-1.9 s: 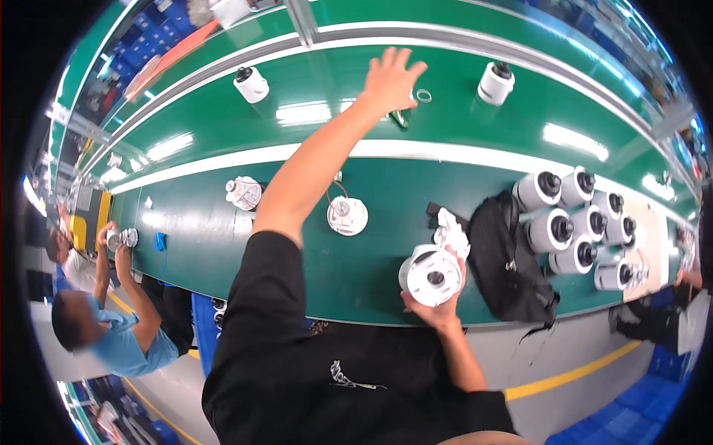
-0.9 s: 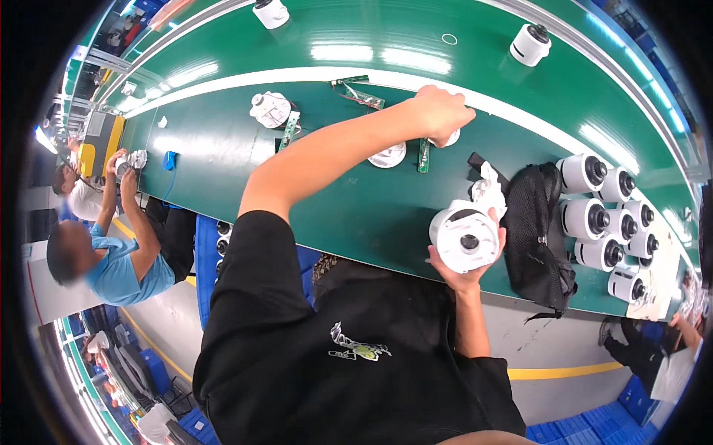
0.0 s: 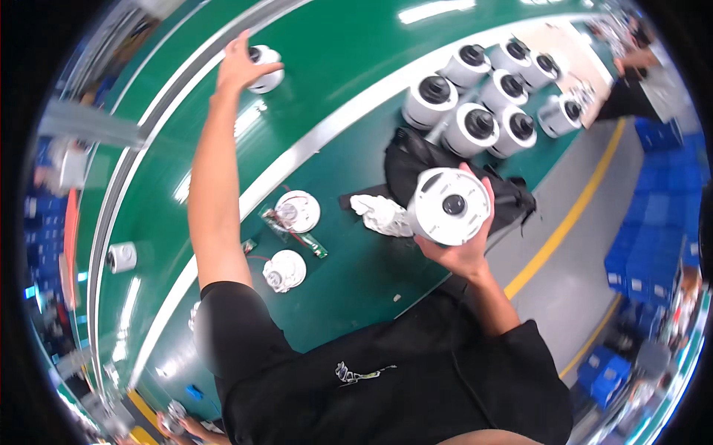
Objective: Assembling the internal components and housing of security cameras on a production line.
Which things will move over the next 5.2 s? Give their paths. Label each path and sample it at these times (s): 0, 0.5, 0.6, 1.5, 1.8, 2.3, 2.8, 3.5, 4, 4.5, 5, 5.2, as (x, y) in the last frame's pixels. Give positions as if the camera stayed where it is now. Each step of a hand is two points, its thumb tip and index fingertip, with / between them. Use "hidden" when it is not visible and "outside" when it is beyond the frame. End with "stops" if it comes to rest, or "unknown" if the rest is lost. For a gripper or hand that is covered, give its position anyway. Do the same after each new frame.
white cylindrical camera housing: (446, 205) (480, 221) (486, 237) (510, 325) (519, 315) (461, 320) (393, 294) (375, 256) (383, 257) (388, 263) (394, 276) (399, 276)
white motor mount with wired circuit boards: (453, 206) (495, 211) (517, 221) (518, 335) (508, 360) (415, 302) (340, 289) (345, 300) (336, 281) (326, 262) stops
white cylindrical camera housing: (263, 69) (323, 104) (347, 137) (334, 134) stops
left hand: (277, 63)/(244, 30) (311, 102)/(311, 47) (335, 130)/(341, 75) (521, 392)/(567, 295) (509, 418)/(564, 338) (429, 323)/(445, 293) (350, 300)/(357, 296) (349, 284)/(354, 278) (374, 289)/(371, 278) (374, 292)/(375, 281) (383, 307)/(382, 295) (380, 308)/(380, 292)
right hand: (416, 240)/(483, 177) (440, 245)/(527, 204) (453, 266)/(525, 214) (488, 346)/(538, 299) (496, 328)/(555, 298) (466, 345)/(474, 287) (415, 315)/(391, 265) (389, 264)/(379, 229) (397, 271)/(390, 227) (394, 288)/(380, 240) (406, 294)/(392, 241) (408, 290)/(396, 240)

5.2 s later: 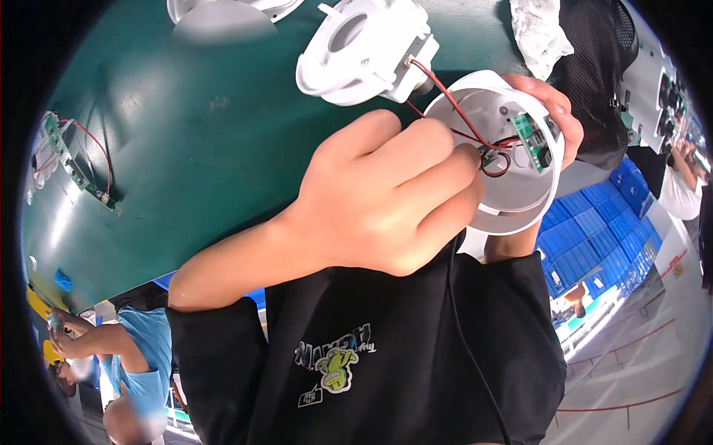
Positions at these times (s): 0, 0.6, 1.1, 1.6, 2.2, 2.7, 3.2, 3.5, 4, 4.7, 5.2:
white cylindrical camera housing: (496, 154) (491, 162) (481, 155) (479, 151) (486, 147) (511, 176) (535, 220) (538, 214) (508, 201) (542, 338) (562, 374)
white motor mount with wired circuit boards: (365, 50) (365, 50) (365, 50) (365, 50) (373, 68) (491, 207) (508, 171) (514, 162) (479, 162) outside outside
black sling bag: (596, 78) (596, 78) (596, 78) (596, 78) (596, 78) (596, 78) (596, 78) (596, 78) (596, 78) (582, 83) (558, 58)
left hand: (433, 196)/(467, 172) (409, 198)/(456, 174) (408, 226)/(430, 183) (393, 204)/(428, 189) (340, 136)/(431, 26) (484, 269)/(627, 229) (515, 333)/(655, 312) (517, 253)/(564, 164) (489, 234)/(538, 132) unknown
right hand: (486, 183)/(551, 103) (491, 181)/(546, 102) (504, 151)/(541, 100) (477, 161)/(524, 95) (483, 199)/(516, 100) (486, 229)/(526, 121) (487, 260)/(566, 178) (473, 227)/(576, 195) (552, 121)/(576, 125) (562, 124)/(616, 109) (544, 117)/(597, 68)

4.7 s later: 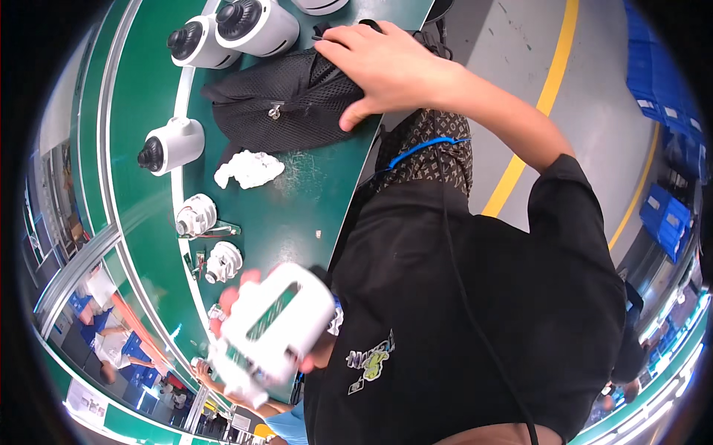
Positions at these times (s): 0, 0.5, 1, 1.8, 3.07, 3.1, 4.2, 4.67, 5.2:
white cylindrical camera housing: (283, 319) (260, 335) (276, 248) hidden hidden hidden (644, 88) hidden hidden
white motor mount with wired circuit boards: (239, 373) (225, 376) (241, 262) (136, 109) hidden hidden (624, 141) hidden hidden
black sling bag: (295, 100) (293, 102) (293, 102) (419, 78) hidden hidden hidden hidden hidden
left hand: (313, 358)/(205, 318) (314, 325)/(231, 345) (307, 294)/(212, 221) (261, 10)/(65, 108) unknown
right hand: (349, 110)/(316, 44) (360, 111)/(294, 57) (333, 130)/(304, 59) (409, 86)/(399, 80) unknown

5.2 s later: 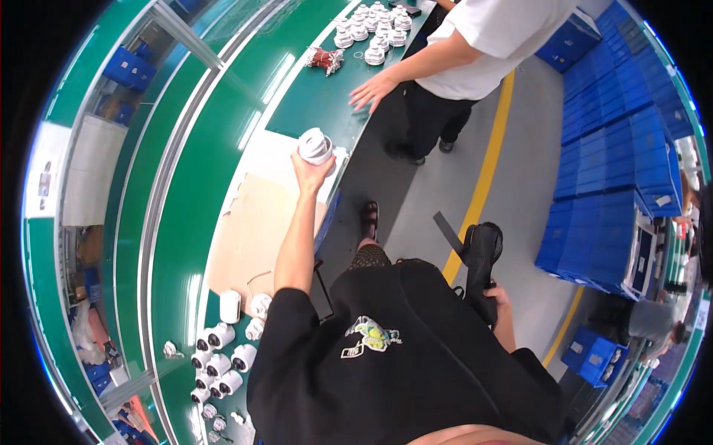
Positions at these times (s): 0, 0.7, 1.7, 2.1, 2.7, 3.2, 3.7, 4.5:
white cylindrical camera housing: (316, 151) (309, 105) (287, 97) stops
white motor mount with wired circuit boards: (313, 142) (319, 92) hidden hidden hidden hidden hidden hidden
black sling bag: (481, 270) (473, 236) (407, 276) (340, 348) (300, 366) (294, 394) (277, 392) (260, 378)
left hand: (334, 158)/(301, 144) (318, 113)/(299, 96) (381, 369)/(381, 370) (372, 381)/(369, 378) (411, 420)/(413, 418) outside outside (251, 441)/(248, 442)
right hand: (484, 294)/(475, 274) (467, 269)/(470, 263) (433, 293)/(409, 288) (357, 371)/(345, 368) (296, 385)/(294, 377) (288, 405)/(282, 398) (269, 403)/(265, 393) (257, 393)/(245, 381)

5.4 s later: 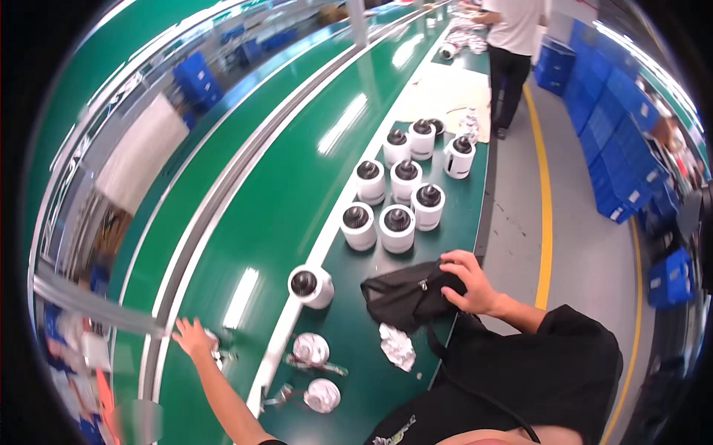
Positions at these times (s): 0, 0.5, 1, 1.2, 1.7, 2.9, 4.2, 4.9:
white cylindrical camera housing: (311, 286) (311, 286) (295, 266) (340, 281) (379, 274) (338, 394) (352, 351) (352, 351)
white motor mount with wired circuit boards: (212, 343) (195, 343) outside outside (291, 428) (302, 441) stops
left hand: (214, 344)/(194, 320) (202, 350)/(176, 329) outside (294, 444)/(261, 443) (310, 427)/(271, 422) (360, 384)/(304, 393) (360, 391)/(352, 384) (427, 416)/(404, 419)
right hand: (445, 291)/(444, 269) (360, 294)/(339, 280) (293, 269)/(288, 251) (372, 279)/(329, 259) (414, 264)/(374, 270) (409, 292)/(412, 283) (450, 293)/(450, 285) (445, 421)/(417, 420)

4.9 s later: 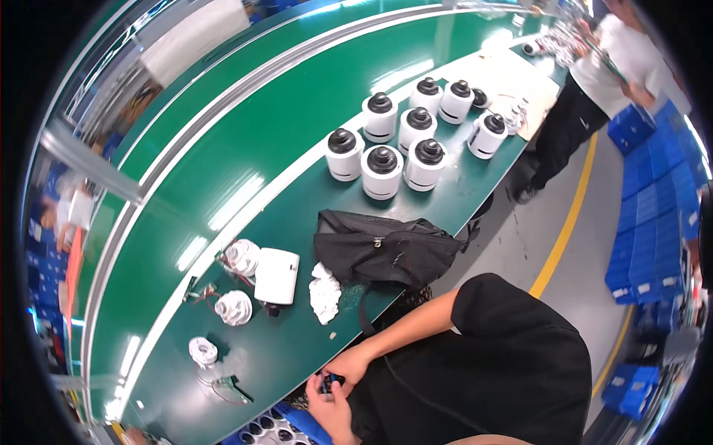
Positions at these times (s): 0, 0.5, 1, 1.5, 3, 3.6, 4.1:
blue anti-static wrist strap: (331, 383) (292, 372) (360, 377) (319, 318) (316, 335) (306, 293) (318, 296)
left hand: (332, 386)/(309, 378) (352, 394)/(330, 374) (301, 429)/(299, 420) (352, 361)/(322, 352) (304, 323)/(291, 320) (330, 316)/(286, 298) (331, 320)/(303, 315)
right hand: (349, 400)/(324, 385) (268, 343)/(270, 359) (369, 325)/(366, 326) (325, 319)/(320, 319) (342, 337)/(339, 355) (312, 304)/(285, 296) (292, 291)/(275, 229)

